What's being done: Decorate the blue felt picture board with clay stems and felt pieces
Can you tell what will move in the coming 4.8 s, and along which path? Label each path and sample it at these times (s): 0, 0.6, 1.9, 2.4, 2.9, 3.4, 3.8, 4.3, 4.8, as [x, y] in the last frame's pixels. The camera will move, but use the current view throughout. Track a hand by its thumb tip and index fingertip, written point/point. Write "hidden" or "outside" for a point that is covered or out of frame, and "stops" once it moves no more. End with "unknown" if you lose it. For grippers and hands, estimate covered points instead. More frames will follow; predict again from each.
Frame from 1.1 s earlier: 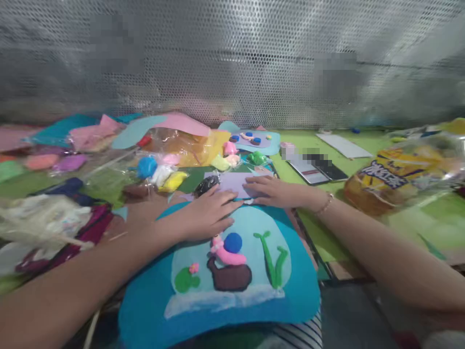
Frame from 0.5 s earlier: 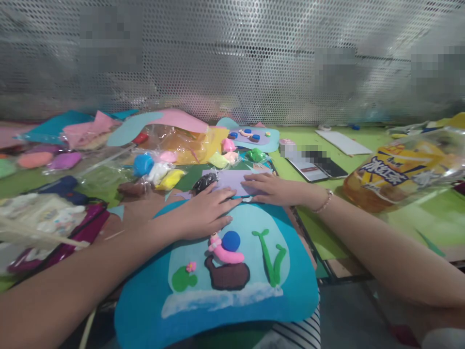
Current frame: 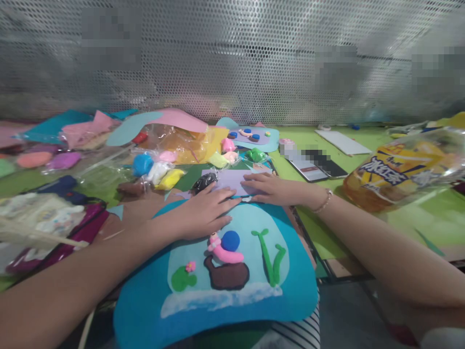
black clay in plastic wrapper: [204, 181] [204, 181] [204, 181] [204, 181] [204, 181] [204, 181] [209, 176] [211, 181] [223, 184]
left hand: [231, 217]/[242, 201] [231, 218]/[241, 202] [230, 217]/[241, 202] [231, 218]/[241, 202] [230, 217]/[240, 202] [230, 217]/[241, 203] [220, 193]/[222, 176] [212, 188]/[214, 178] [217, 185]/[226, 178]
right hand: [252, 200]/[241, 185] [252, 199]/[241, 184] [251, 200]/[240, 184] [252, 199]/[240, 185] [251, 194]/[240, 186] [248, 192]/[240, 186] [247, 192]/[240, 186] [247, 192]/[240, 187] [247, 186]/[233, 183]

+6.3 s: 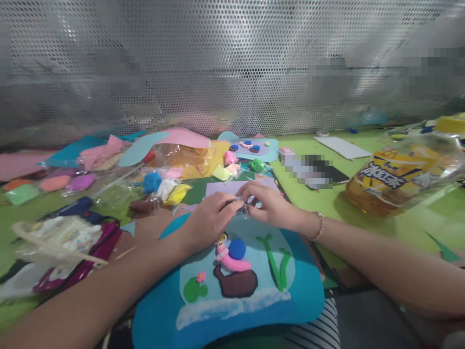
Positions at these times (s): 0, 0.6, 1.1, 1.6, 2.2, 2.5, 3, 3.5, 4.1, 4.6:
black clay in plastic wrapper: [240, 207] [214, 194] hidden hidden [202, 199] stops
left hand: [234, 213]/[245, 206] [214, 194]/[216, 188] [223, 203]/[224, 194] [227, 207]/[231, 200] [233, 218]/[242, 213] [233, 217]/[242, 214] [233, 217]/[241, 213] [237, 222]/[252, 199] [239, 220]/[250, 196] [237, 219]/[248, 194]
right hand: [247, 207]/[245, 206] [255, 186]/[249, 184] [248, 194]/[255, 195] [251, 188]/[260, 189] [251, 182]/[263, 190] [253, 178]/[254, 187] [252, 184]/[249, 181] [237, 208]/[232, 210] [255, 204]/[234, 190] [259, 172]/[235, 196]

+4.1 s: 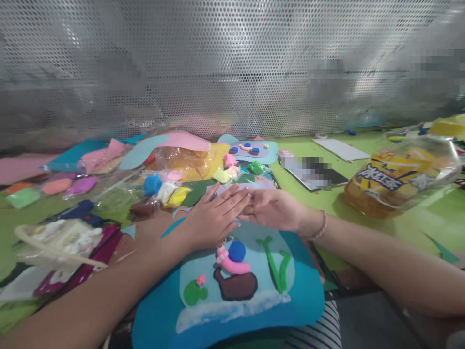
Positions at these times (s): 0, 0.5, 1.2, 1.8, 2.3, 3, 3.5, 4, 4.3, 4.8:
left hand: [239, 222]/[250, 198] [237, 221]/[248, 196] [246, 230]/[251, 197] [240, 221]/[244, 192] [245, 235]/[257, 210] [243, 229]/[252, 205] [244, 230]/[254, 204] [244, 232]/[256, 208] [242, 226]/[251, 203] [240, 223]/[249, 200]
right hand: [255, 207]/[234, 193] [259, 174]/[235, 198] [257, 176]/[233, 195] [255, 178]/[233, 193] [252, 182]/[234, 192] [251, 217]/[231, 191] [243, 203]/[234, 189] [244, 197]/[234, 188] [250, 186]/[237, 191] [254, 181]/[236, 191]

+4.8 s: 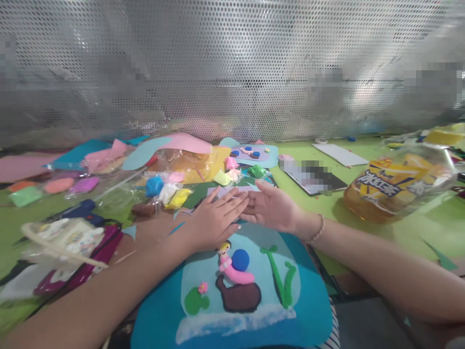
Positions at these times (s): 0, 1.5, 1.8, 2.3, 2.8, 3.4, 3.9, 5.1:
right hand: [255, 184]/[237, 194] [246, 205]/[234, 198] [244, 205]/[235, 199] [248, 193]/[238, 197] [251, 190]/[241, 196] [250, 191]/[241, 197] stops

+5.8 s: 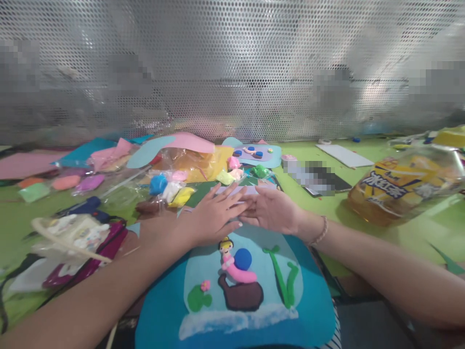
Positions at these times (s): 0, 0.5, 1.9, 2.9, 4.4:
blue felt picture board: [235, 282] [235, 282] [235, 282] [235, 282] [225, 270]
small black clay strip: hidden hidden hidden [256, 199] [247, 203]
left hand: [243, 226]/[250, 205] [243, 225]/[251, 206] [238, 218]/[244, 195] [237, 227]/[227, 220] [234, 216]/[237, 210]
right hand: [253, 190]/[241, 199] [253, 189]/[238, 198] [247, 205]/[237, 195] [257, 202]/[252, 202] [254, 201]/[248, 201]

